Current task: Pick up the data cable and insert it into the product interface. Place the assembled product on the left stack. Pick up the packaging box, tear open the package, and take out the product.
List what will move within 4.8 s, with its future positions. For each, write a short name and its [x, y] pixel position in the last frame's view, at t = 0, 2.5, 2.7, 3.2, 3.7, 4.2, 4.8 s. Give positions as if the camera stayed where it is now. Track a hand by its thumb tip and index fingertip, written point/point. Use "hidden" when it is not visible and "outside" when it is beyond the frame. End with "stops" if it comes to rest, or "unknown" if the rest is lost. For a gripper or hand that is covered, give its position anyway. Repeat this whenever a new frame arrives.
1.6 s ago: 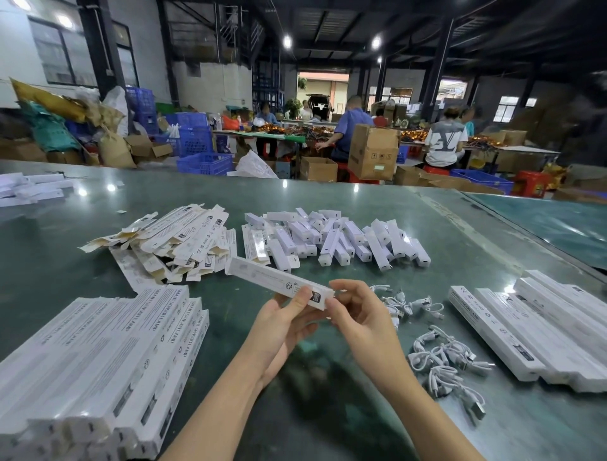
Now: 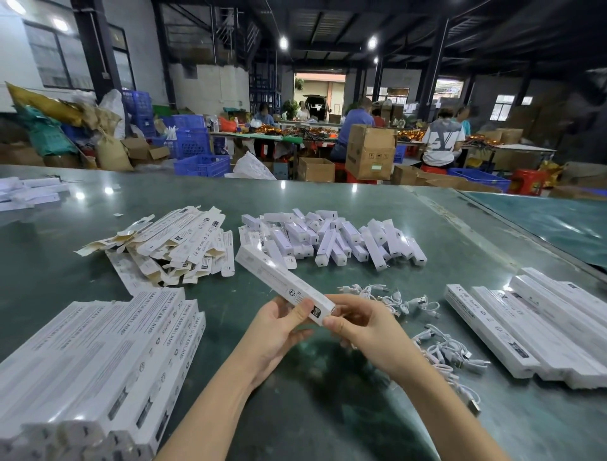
long white printed box: [285, 283] [75, 346] stops
long white printed box: [256, 243] [256, 243] [256, 243] [256, 243] [268, 254] [263, 280] [313, 313]
left hand: [312, 305]/[316, 296] [220, 292]/[223, 282] [224, 293]/[226, 283] [235, 293]/[234, 280] [235, 287]/[241, 280] [256, 276]/[267, 271] [307, 294]/[349, 318]
right hand: [324, 319]/[313, 301] [222, 269]/[234, 281] [225, 275]/[235, 282] [248, 275]/[253, 284] [263, 256]/[260, 271] [307, 304]/[292, 324] [365, 321]/[352, 291]

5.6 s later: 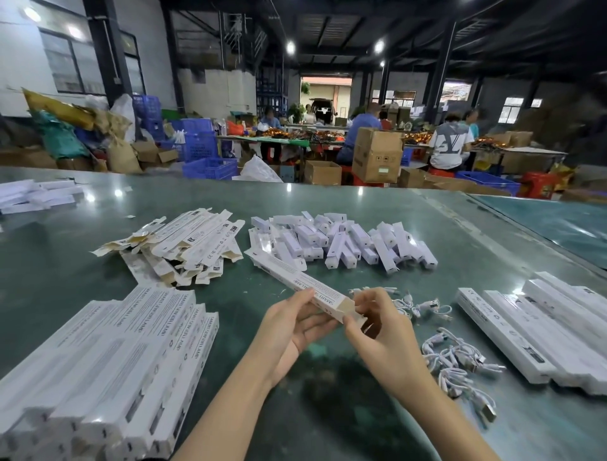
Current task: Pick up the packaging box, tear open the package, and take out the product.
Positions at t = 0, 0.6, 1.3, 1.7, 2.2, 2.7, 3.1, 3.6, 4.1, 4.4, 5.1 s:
long white printed box: [302, 282] [298, 281] [304, 278] [303, 274] [306, 273] [307, 277] [294, 261] [327, 286] [286, 277] [254, 277] [249, 276]
white bar-shaped product: hidden hidden hidden hidden hidden hidden [283, 257] [283, 257] [283, 257] [283, 257] [318, 269]
left hand: [313, 291]/[330, 296] [325, 296]/[338, 295] [321, 290]/[334, 288] [321, 291]/[335, 288] [324, 294]/[337, 290] [324, 299]/[338, 297] [322, 293]/[323, 282] [298, 295]/[280, 264] [301, 281]/[314, 299] [266, 277]/[282, 295] [267, 275]/[280, 288]
right hand: [343, 317]/[352, 308] [351, 313]/[352, 312] [345, 310]/[338, 300] [342, 318]/[339, 307] [340, 326]/[337, 309] [337, 329]/[322, 297] [340, 318]/[339, 286] [346, 308]/[354, 280] [309, 334]/[314, 303] [303, 277]/[299, 266] [332, 258]/[331, 257]

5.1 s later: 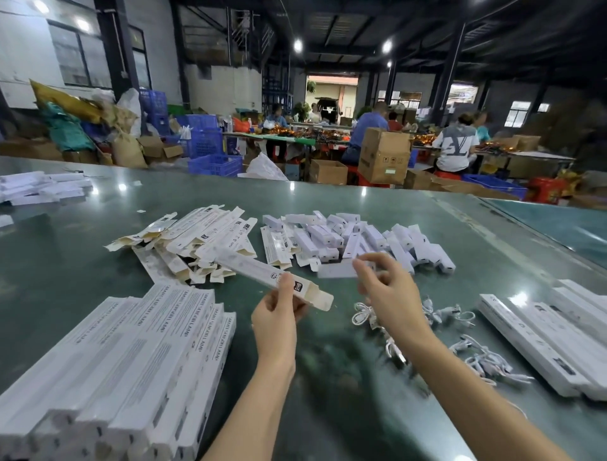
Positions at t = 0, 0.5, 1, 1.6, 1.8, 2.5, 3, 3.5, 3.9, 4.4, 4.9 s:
long white printed box: [268, 276] [273, 279] [283, 280] [321, 290] [317, 290] [303, 285] [303, 283] [318, 290] [315, 289] [327, 291] [307, 284]
white bar-shaped product: [341, 271] [359, 299] [357, 298] [365, 305] [357, 301] [344, 292] [341, 296] [357, 309] [361, 307] hidden hidden
left hand: [287, 275]/[299, 289] [292, 276]/[301, 286] [304, 277]/[312, 284] [337, 287]/[350, 299] [330, 285]/[347, 295] [322, 280]/[334, 285] [321, 280]/[328, 284] [338, 289]/[338, 293] [338, 288]/[344, 295] [351, 295]/[357, 300] [309, 274]/[323, 286]
right hand: [355, 259]/[354, 259] [385, 302]/[379, 288] [378, 310]/[371, 290] [369, 312]/[375, 309] [372, 311]/[364, 304] [365, 317]/[351, 291] [361, 328]/[346, 302] [367, 313]/[368, 318] [367, 314]/[374, 313] [357, 326]/[345, 331] [402, 314]/[405, 330]

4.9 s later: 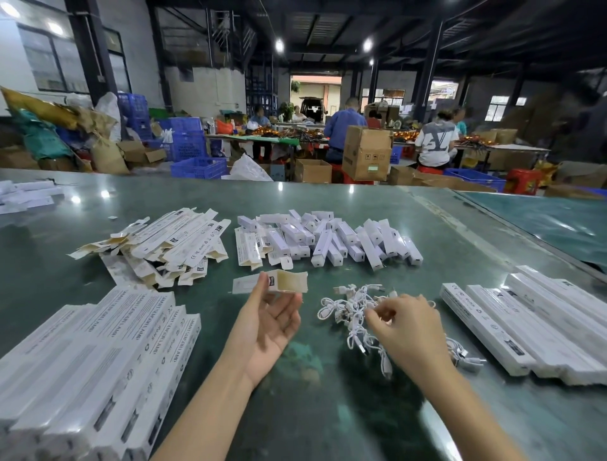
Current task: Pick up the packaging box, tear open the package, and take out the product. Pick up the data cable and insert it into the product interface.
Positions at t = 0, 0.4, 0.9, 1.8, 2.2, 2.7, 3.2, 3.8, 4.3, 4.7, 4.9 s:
long white printed box: [268, 282] [270, 282] [273, 279] [261, 277] [274, 278] [282, 282] [279, 286] [282, 287] [284, 292] [282, 294] [281, 296]
coiled white data cable: hidden [393, 324] [388, 290] [329, 296] [333, 296] hidden hidden hidden hidden hidden hidden
left hand: [269, 272]/[285, 283] [268, 272]/[288, 281] [262, 272]/[288, 281] [286, 280]/[290, 277] [301, 288]/[299, 280] [318, 298]/[313, 288] [315, 298]/[313, 288] [312, 294]/[314, 290] [315, 292]/[323, 292] [312, 293]/[322, 293] [310, 292]/[323, 293]
right hand: [364, 307]/[367, 322] [384, 313]/[398, 329] [373, 285]/[377, 291] [336, 294]/[337, 304] [330, 301]/[325, 302] [335, 302]/[344, 303] [332, 299]/[322, 298] [340, 306]/[346, 292] [335, 300]/[335, 295] [335, 305]/[332, 301] [333, 305]/[330, 301]

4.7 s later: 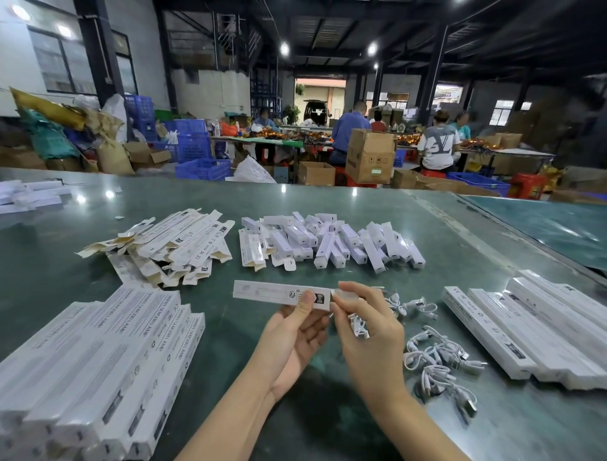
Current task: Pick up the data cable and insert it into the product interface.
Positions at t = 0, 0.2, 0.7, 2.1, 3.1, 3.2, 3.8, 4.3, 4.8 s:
long white printed box: [285, 295] [284, 297] [287, 298] [283, 291] [284, 294] [284, 295] [286, 295] [298, 291] [307, 288]
left hand: [314, 293]/[325, 294] [312, 293]/[325, 294] [314, 294]/[329, 296] [312, 292]/[320, 294] [318, 294]/[327, 296] [318, 295]/[327, 295] [320, 299]/[331, 295] [320, 297]/[338, 306] [318, 296]/[340, 304]
right hand: [337, 306]/[334, 302] [335, 306]/[332, 302] [339, 301]/[336, 292] [338, 298]/[336, 289] [341, 298]/[340, 294] [340, 297]/[340, 294] [341, 306]/[332, 290] [319, 326]/[320, 308] [315, 331]/[320, 316]

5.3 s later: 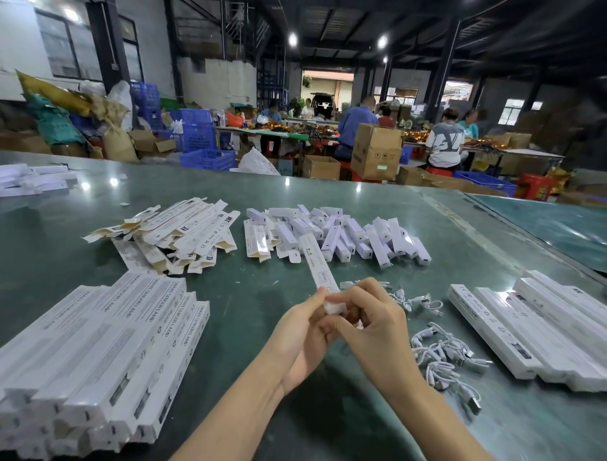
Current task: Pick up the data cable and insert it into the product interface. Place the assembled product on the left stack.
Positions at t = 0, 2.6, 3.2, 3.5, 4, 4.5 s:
long white printed box: [321, 271] [84, 313] [60, 342] [63, 337] stops
right hand: [324, 318]/[324, 306] [8, 358]/outside outside outside [259, 269]/[261, 285] [271, 272]/[276, 289]

